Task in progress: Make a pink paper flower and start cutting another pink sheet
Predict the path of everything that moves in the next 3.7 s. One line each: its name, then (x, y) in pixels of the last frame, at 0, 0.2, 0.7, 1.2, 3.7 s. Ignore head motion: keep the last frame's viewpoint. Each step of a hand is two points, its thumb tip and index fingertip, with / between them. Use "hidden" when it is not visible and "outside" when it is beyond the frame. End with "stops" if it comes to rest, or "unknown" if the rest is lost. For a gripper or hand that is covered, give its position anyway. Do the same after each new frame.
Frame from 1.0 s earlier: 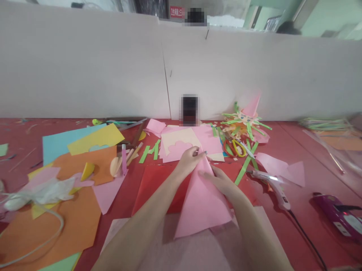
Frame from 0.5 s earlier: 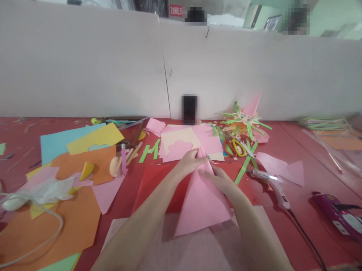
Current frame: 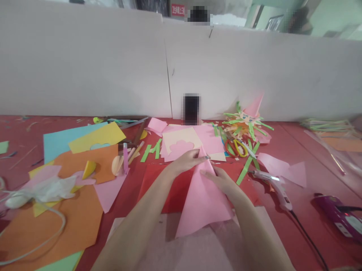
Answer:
pale pink hot glue gun: (277, 186) (277, 186) (277, 186) (277, 186) (270, 173)
left hand: (210, 158)/(212, 158) (211, 159)/(211, 160) (205, 156)/(204, 156) (204, 154)/(203, 157) (202, 152)/(201, 154)
right hand: (202, 172)/(200, 172) (203, 171)/(200, 172) (241, 156)/(239, 158) (255, 160)/(251, 160) (259, 187)/(274, 180)

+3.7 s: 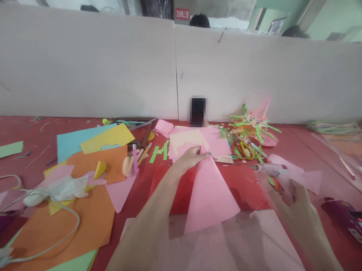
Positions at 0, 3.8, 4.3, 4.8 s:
pale pink hot glue gun: (281, 175) (260, 180) (274, 183) (288, 186)
right hand: (269, 189)/(284, 182) (253, 193)/(267, 183) unknown

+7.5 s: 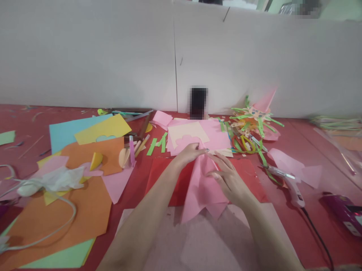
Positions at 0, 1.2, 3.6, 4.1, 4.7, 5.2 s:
pink paper cone: (204, 188) (210, 178) (199, 127) stops
left hand: (209, 149)/(203, 152) (205, 140)/(205, 142) (189, 120)/(180, 116) (192, 120)/(182, 115) (195, 122)/(183, 116) (197, 124)/(184, 117)
right hand: (213, 175)/(206, 177) (248, 160)/(233, 160) unknown

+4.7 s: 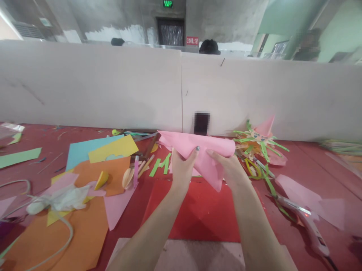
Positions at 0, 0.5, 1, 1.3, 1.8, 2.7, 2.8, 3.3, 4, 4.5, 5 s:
left hand: (198, 148)/(188, 141) (200, 149)/(188, 142) (202, 149)/(192, 142) (201, 149)/(191, 142) (201, 148)/(191, 141) (203, 151)/(193, 142) (202, 150)/(193, 142) (202, 150)/(195, 142) (195, 149)/(194, 147) (201, 151)/(197, 146) (203, 151)/(194, 142)

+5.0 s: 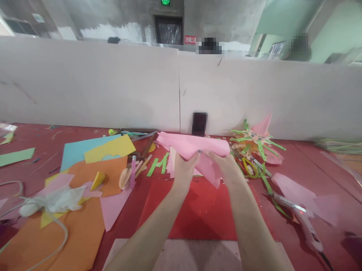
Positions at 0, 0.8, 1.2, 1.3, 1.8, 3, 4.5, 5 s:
pink paper cone: (201, 149) (201, 152) (202, 153) (202, 152) (203, 152) (202, 151) (204, 196) (204, 183)
left hand: (200, 150)/(192, 142) (193, 148)/(190, 145) (181, 143)/(183, 142) (186, 144)/(186, 142) (187, 145)/(185, 144) (183, 143)/(184, 135) (194, 155)/(197, 142) (190, 145)/(191, 141)
right hand: (205, 153)/(207, 150) (206, 153)/(207, 149) (212, 151)/(212, 145) (212, 151)/(212, 145) (219, 147)/(216, 148) (224, 146)/(221, 144) (210, 168)/(203, 167) (207, 176)/(210, 175)

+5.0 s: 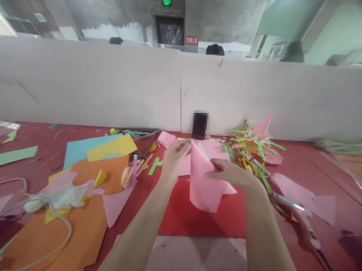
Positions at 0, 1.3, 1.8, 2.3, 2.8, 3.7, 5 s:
left hand: (191, 144)/(192, 141) (194, 144)/(195, 144) (194, 144)/(197, 145) (195, 144)/(197, 147) (197, 144)/(200, 140) (198, 146)/(201, 146) (199, 146)/(201, 145)

